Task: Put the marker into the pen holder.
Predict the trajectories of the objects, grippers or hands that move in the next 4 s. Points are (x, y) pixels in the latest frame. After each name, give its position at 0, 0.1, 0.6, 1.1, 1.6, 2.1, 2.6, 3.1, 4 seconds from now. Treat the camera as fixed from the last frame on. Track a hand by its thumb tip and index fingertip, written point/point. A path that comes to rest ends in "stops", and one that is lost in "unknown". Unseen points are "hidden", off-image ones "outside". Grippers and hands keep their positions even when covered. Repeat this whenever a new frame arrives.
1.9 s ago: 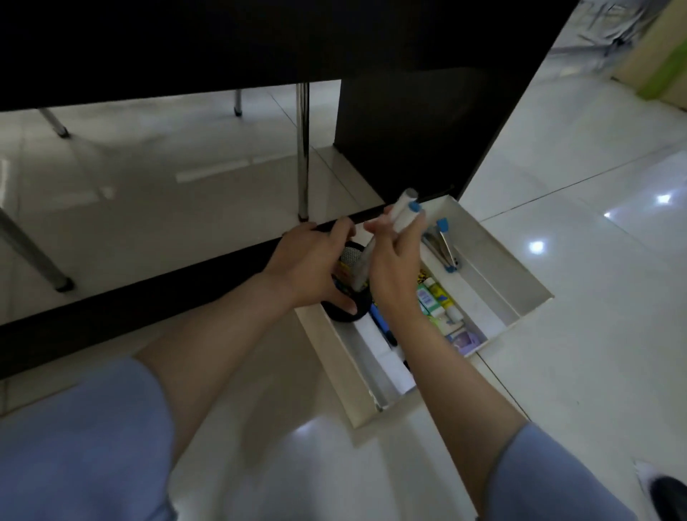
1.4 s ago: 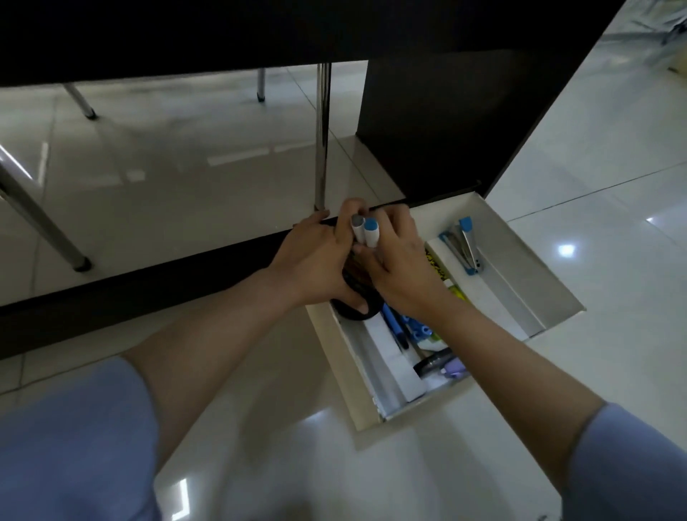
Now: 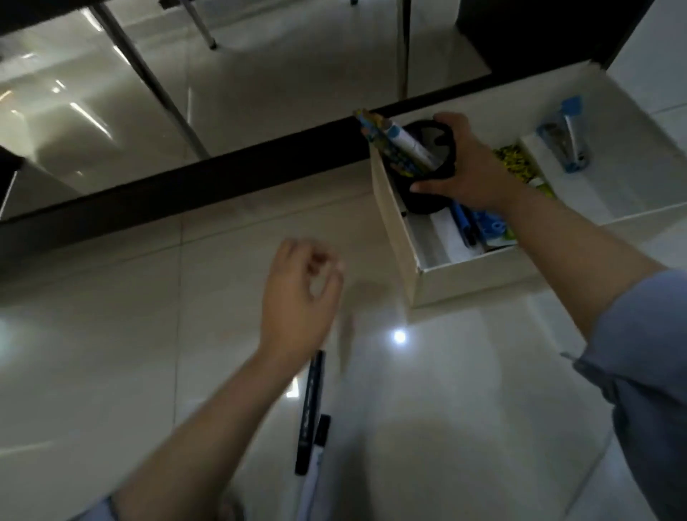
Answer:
pair of black-capped markers: (312, 435) (312, 435) (310, 427) (308, 447) (318, 381) (391, 35) (424, 90) hidden hidden
left hand: (337, 268)/(337, 262) (334, 356)/(330, 344) (316, 398)/(303, 395) (330, 443)/(304, 441) (328, 383)/(324, 396) (407, 52)/(404, 25) (440, 104)/(425, 59) (404, 102)/(436, 68) (435, 179)/(446, 112)
right hand: (410, 187)/(435, 120) (411, 188)/(435, 121) (415, 187)/(437, 121) (417, 184)/(439, 123) (415, 184)/(437, 119) (408, 189)/(430, 119) (407, 184)/(427, 118) (405, 186)/(426, 119) (418, 188)/(434, 142)

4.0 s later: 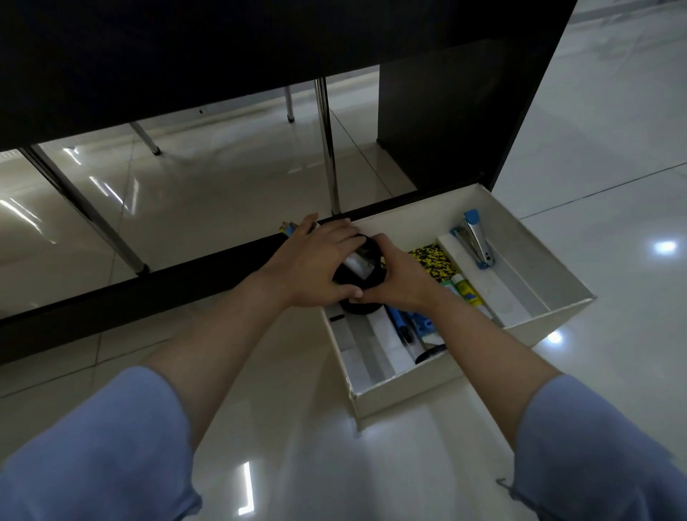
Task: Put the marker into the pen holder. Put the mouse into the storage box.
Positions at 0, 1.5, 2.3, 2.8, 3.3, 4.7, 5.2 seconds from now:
black wired mouse: hidden outside (560, 319) (389, 321) (369, 327) (367, 351) (367, 351)
left hand: (364, 289)/(367, 229) (332, 330)/(312, 309) (334, 301)/(311, 291) (329, 302)/(314, 273) (326, 303)/(312, 274) (328, 293)/(312, 270) (328, 294)/(311, 272)
right hand: (349, 296)/(362, 251) outside (556, 377)/(592, 278) (408, 338)/(371, 287) (372, 352)/(370, 301) (395, 349)/(420, 335) (396, 349)/(409, 312)

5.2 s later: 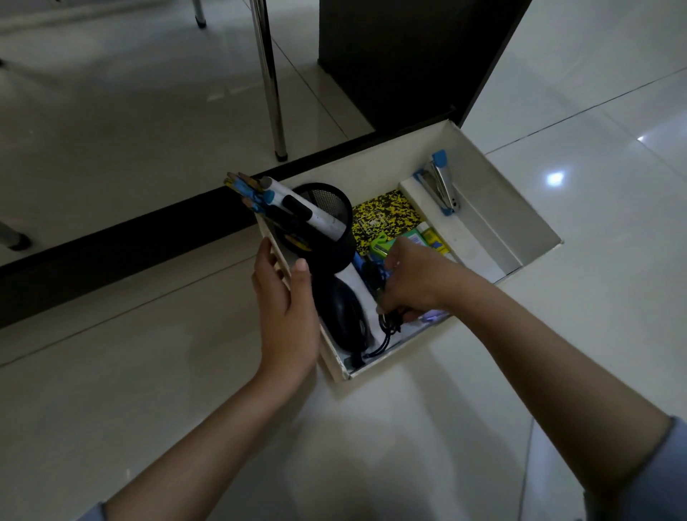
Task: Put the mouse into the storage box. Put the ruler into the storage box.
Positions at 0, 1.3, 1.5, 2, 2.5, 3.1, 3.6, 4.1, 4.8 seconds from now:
black wired mouse: (342, 315) (365, 307) (360, 310) (360, 309) (358, 308) (364, 310) stops
ruler in pinkish plastic sleeve: (669, 497) (669, 497) (669, 497) (669, 497) (669, 497) (669, 497) (669, 497) outside outside
left hand: (299, 261)/(271, 233) (297, 258)/(258, 222) (309, 264)/(262, 223) (307, 265)/(265, 223) (305, 266)/(265, 223) (309, 269)/(269, 234) (473, 308)/(481, 258) (465, 307)/(465, 297) (465, 310)/(473, 299)
right hand: (374, 310)/(383, 268) (360, 307)/(372, 272) (360, 306)/(372, 272) (373, 301)/(363, 257) (363, 300)/(363, 260) (377, 274)/(381, 276) (586, 403)/(581, 390) outside outside

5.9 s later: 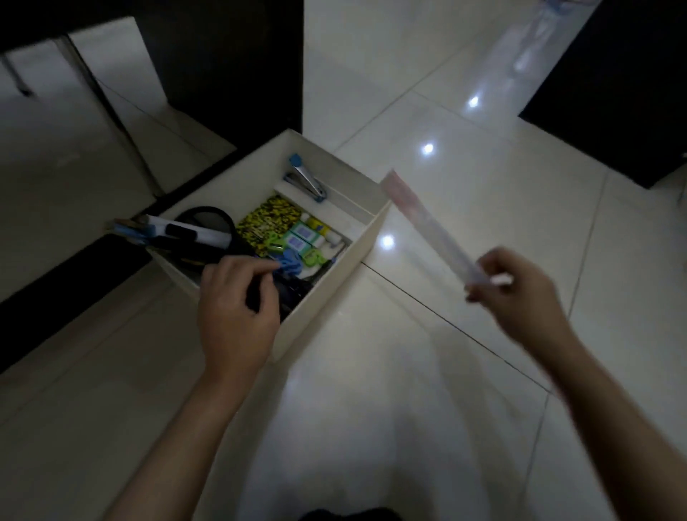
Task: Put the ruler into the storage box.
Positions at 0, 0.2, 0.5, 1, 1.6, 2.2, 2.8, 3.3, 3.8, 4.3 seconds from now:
ruler in pinkish plastic sleeve: (472, 277) (451, 149) (393, 68) (312, 97) (258, 122) (250, 89) (216, 80) (192, 91) (184, 94) (206, 91)
ruler in pinkish plastic sleeve: (468, 275) (443, 145) (390, 66) (312, 98) (249, 130) (242, 96) (208, 95) (182, 106) (175, 110) (198, 108)
left hand: (265, 276)/(275, 264) (220, 283)/(195, 259) (205, 274)/(148, 264) (200, 281)/(157, 254) (195, 279)/(158, 250) (172, 230)/(140, 213) (228, 35)/outside (186, 69)/(157, 39) (175, 67)/(145, 47) (206, 69)/(172, 49)
right hand: (469, 287)/(473, 281) (445, 156)/(438, 148) (358, 104)/(334, 110) (340, 153)/(321, 156) (232, 174)/(221, 177) (245, 147)/(244, 156) (247, 180)/(251, 185) (278, 219)/(255, 205) (266, 216)/(249, 212) (269, 220)/(255, 216)

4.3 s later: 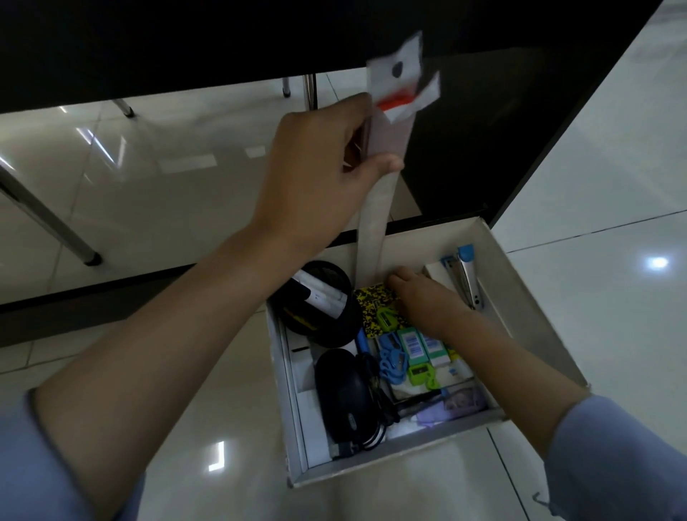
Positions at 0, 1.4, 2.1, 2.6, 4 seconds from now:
ruler in pinkish plastic sleeve: (381, 191) (384, 199) (378, 192) (417, 185) (457, 171)
ruler in pinkish plastic sleeve: (377, 184) (379, 190) (366, 181) (412, 175) (451, 161)
left hand: (407, 148)/(384, 113) (414, 147)/(392, 122) (395, 150)/(381, 133) (421, 141)/(416, 139) (456, 189)/(450, 151)
right hand: (400, 297)/(388, 283) (390, 290)/(377, 274) (361, 264)/(383, 259) (400, 244)/(420, 223) (419, 212)/(458, 183)

